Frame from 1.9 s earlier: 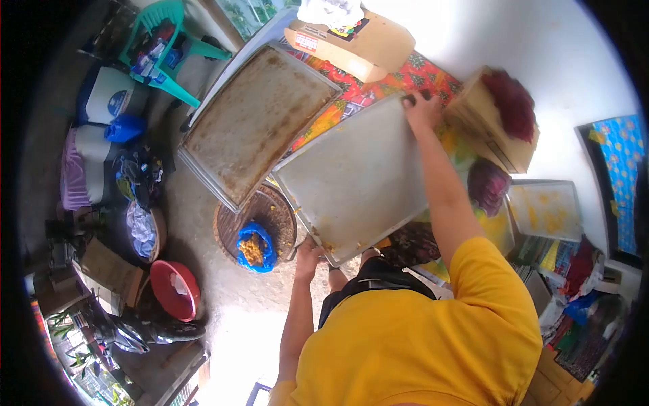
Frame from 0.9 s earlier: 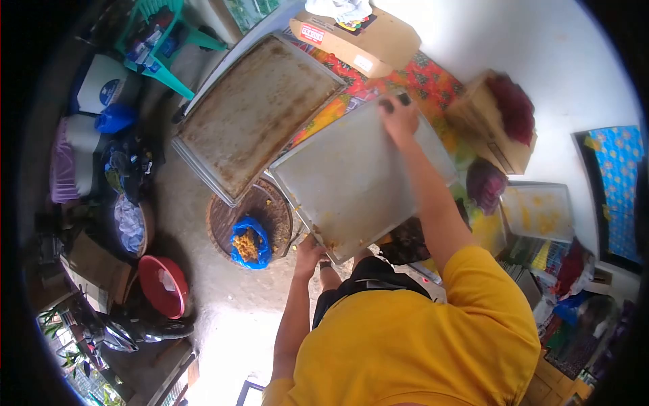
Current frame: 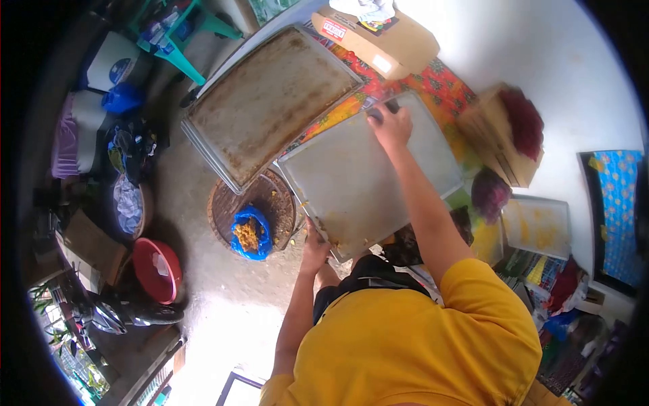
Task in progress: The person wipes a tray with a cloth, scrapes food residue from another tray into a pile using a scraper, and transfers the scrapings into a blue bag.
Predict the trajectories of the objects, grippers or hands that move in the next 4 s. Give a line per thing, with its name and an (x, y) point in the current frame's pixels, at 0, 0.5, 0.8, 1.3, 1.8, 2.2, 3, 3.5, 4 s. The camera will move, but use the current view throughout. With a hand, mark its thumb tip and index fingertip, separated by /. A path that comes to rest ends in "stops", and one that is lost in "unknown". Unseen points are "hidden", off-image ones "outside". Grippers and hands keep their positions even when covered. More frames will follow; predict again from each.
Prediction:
dark metal hand scraper: (382, 110) (365, 111) (363, 111) (377, 107) (364, 109) (373, 110) (305, 148) (321, 138) (299, 145)
right hand: (371, 120)/(376, 108) (356, 125)/(357, 112) (359, 122)/(359, 109) (365, 121)/(366, 107) (358, 123)/(358, 109) (363, 123)/(365, 109) (302, 165)/(297, 152) (314, 150)/(315, 136) (297, 160)/(294, 146)

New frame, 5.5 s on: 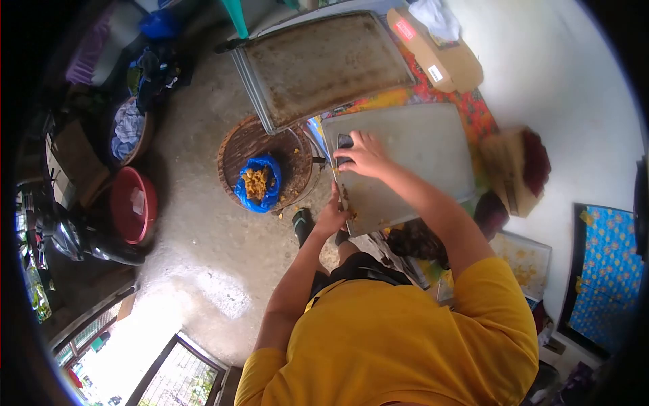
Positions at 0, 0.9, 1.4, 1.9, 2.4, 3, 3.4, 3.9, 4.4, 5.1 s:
dark metal hand scraper: (344, 148) (340, 129) (341, 112) (337, 113) (340, 126) (337, 111) (347, 147) (354, 145) (353, 174) (358, 186)
left hand: (347, 215)/(330, 180) (348, 214)/(331, 182) (348, 213)/(330, 181) (347, 213)/(331, 181) (347, 214)/(330, 182) (347, 214)/(331, 180) (346, 215)/(339, 187) (343, 218)/(350, 205) stops
right hand: (343, 167)/(338, 154) (337, 148)/(335, 136) (335, 127)/(336, 114) (332, 130)/(333, 115) (337, 143)/(336, 128) (332, 126)/(335, 114) (341, 161)/(344, 148) (347, 165)/(348, 151) (349, 190)/(348, 178) (354, 200)/(353, 190)

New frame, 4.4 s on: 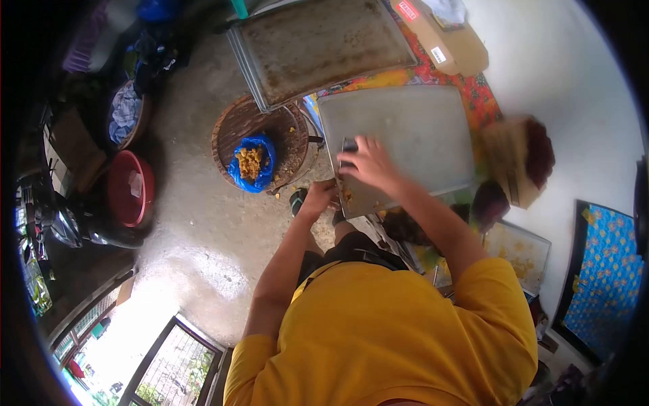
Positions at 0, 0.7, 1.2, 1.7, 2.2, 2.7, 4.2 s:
dark metal hand scraper: (348, 153) (353, 166) (367, 172) (376, 140) (369, 123) (410, 162) (375, 192)
right hand: (344, 170)/(342, 157) (349, 181)/(348, 170) (360, 178)/(362, 167) (365, 149)/(369, 138) (357, 134)/(361, 124) (402, 169)/(407, 155) (366, 199)/(382, 184)

